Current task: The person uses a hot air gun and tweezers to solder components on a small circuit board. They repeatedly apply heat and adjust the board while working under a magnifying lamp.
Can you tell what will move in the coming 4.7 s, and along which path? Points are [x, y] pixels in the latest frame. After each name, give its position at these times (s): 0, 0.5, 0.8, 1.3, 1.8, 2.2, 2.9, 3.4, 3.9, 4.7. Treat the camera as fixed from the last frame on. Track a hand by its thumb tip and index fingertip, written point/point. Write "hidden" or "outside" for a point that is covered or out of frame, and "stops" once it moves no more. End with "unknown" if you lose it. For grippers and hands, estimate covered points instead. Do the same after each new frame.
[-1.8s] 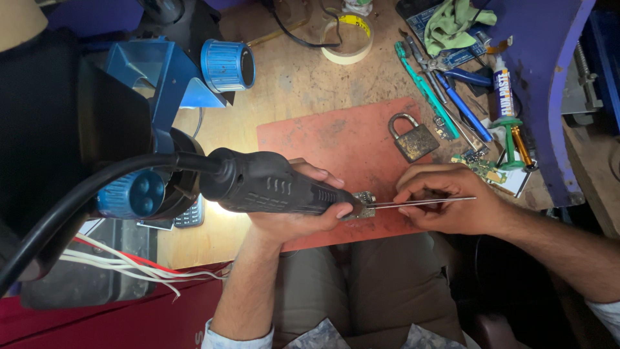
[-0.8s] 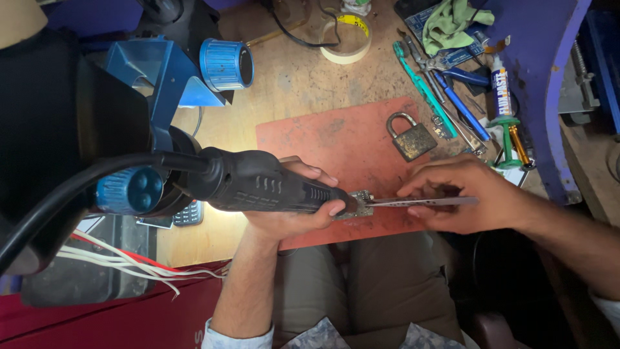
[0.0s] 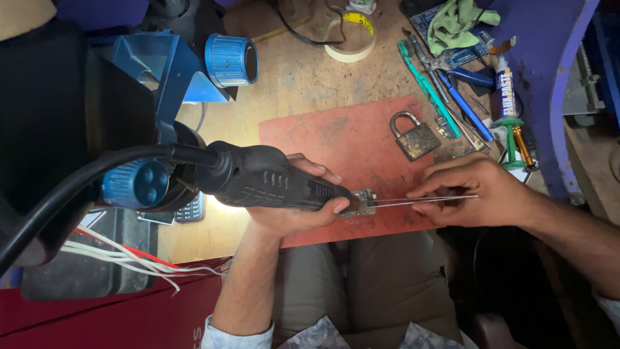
black hot air gun: [275, 179] [273, 180] [269, 181] [272, 183] hidden hidden [253, 176] [238, 190] [233, 198] [241, 186]
metal tweezers: [424, 200] [419, 200] [421, 201] [429, 204] [324, 249] [349, 236] [401, 208] [386, 209] [376, 211] [376, 212]
small circuit board: [361, 203] [360, 202] [361, 205] [373, 205] hidden hidden [342, 204] [330, 209] stops
left hand: [342, 203]/[316, 169] [340, 205]/[315, 170] [340, 205]/[316, 171] [348, 198]/[329, 165] [310, 191]/[284, 161] [294, 195]/[266, 166] [319, 204]/[296, 169] [306, 213]/[281, 180] [303, 220]/[279, 187] [310, 216]/[291, 188]
right hand: [425, 212]/[412, 196] [421, 213]/[409, 197] [420, 215]/[412, 198] [428, 220]/[419, 203] [310, 265]/[306, 251] [297, 284]/[293, 271] [396, 217]/[383, 200] [380, 219]/[368, 203] [371, 221]/[359, 206] [369, 223]/[358, 209]

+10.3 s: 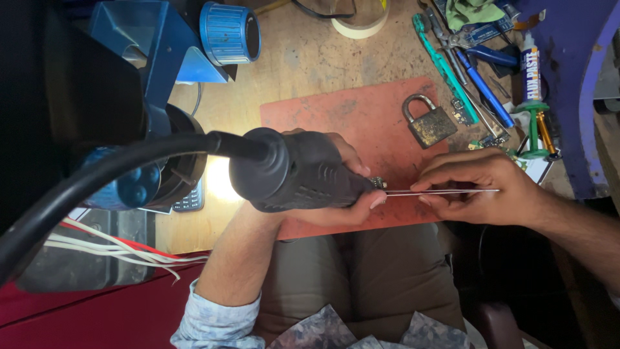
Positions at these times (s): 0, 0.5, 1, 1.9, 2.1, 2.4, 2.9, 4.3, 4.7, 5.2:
black hot air gun: [295, 171] [292, 169] [289, 167] [279, 167] stops
metal tweezers: [441, 192] [442, 190] [441, 195] [516, 85] [538, 92] [589, 60] [456, 124] [450, 157] stops
flux paste syringe with green plunger: [532, 88] [532, 88] [532, 88] [536, 97] [528, 109] [555, 87] [492, 157] [452, 183] stops
right hand: [428, 205]/[416, 186] [427, 205]/[416, 186] [429, 206]/[419, 188] [551, 130]/[519, 109] [540, 121]/[520, 104] [545, 112]/[546, 83] outside/[502, 165] [565, 159]/[461, 188] [564, 158]/[465, 185] [575, 158]/[468, 186]

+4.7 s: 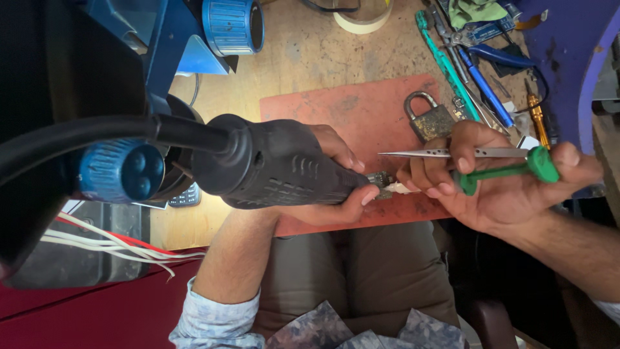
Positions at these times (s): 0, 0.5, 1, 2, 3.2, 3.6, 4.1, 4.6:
black hot air gun: [273, 165] [275, 165] [274, 165] [281, 171] [282, 171] [284, 169] [292, 168] [298, 167]
metal tweezers: [453, 153] [456, 151] [451, 156] [508, 106] [445, 187] [445, 183] stops
flux paste syringe with green plunger: [457, 180] [461, 180] [456, 183] [535, 130] [521, 109] stops
left hand: [369, 192]/[348, 166] [371, 194]/[348, 166] [369, 193]/[349, 166] [374, 194]/[352, 169] [374, 192]/[350, 166] [374, 192]/[351, 166] [378, 194]/[353, 168] [381, 196]/[356, 167]
right hand: [570, 157]/[468, 183] [581, 157]/[470, 185] [583, 155]/[471, 187] [517, 149]/[504, 136] [426, 204]/[414, 186] [428, 199]/[414, 185] stops

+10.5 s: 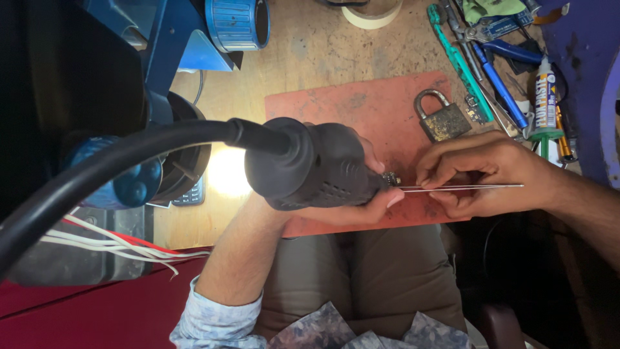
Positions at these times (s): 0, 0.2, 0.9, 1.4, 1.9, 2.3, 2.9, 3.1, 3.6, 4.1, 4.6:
black hot air gun: [311, 166] [312, 170] [308, 169] [309, 169] [308, 169] [305, 163] [307, 160] [309, 169] [304, 193] [325, 197] [341, 209]
small circuit board: [391, 180] [392, 181] [393, 180] [393, 181] [392, 181] [392, 188] [393, 189] [394, 185] [392, 193] [399, 192] [403, 191]
left hand: [393, 202]/[373, 163] [396, 202]/[373, 164] [393, 199]/[370, 161] [395, 200]/[371, 161] [394, 200]/[368, 162] [389, 197]/[364, 165] [391, 199]/[359, 162] [395, 202]/[361, 169] [397, 209]/[368, 182] [409, 207]/[380, 182] [412, 210]/[386, 187]
right hand: [438, 203]/[432, 190] [438, 203]/[432, 190] [438, 201]/[434, 188] [438, 202]/[433, 188] [438, 201]/[435, 188] [445, 210]/[440, 190] [443, 208]/[442, 192] [446, 203]/[444, 189] [436, 208]/[441, 195] [449, 212]/[446, 194] [444, 209]/[443, 193]

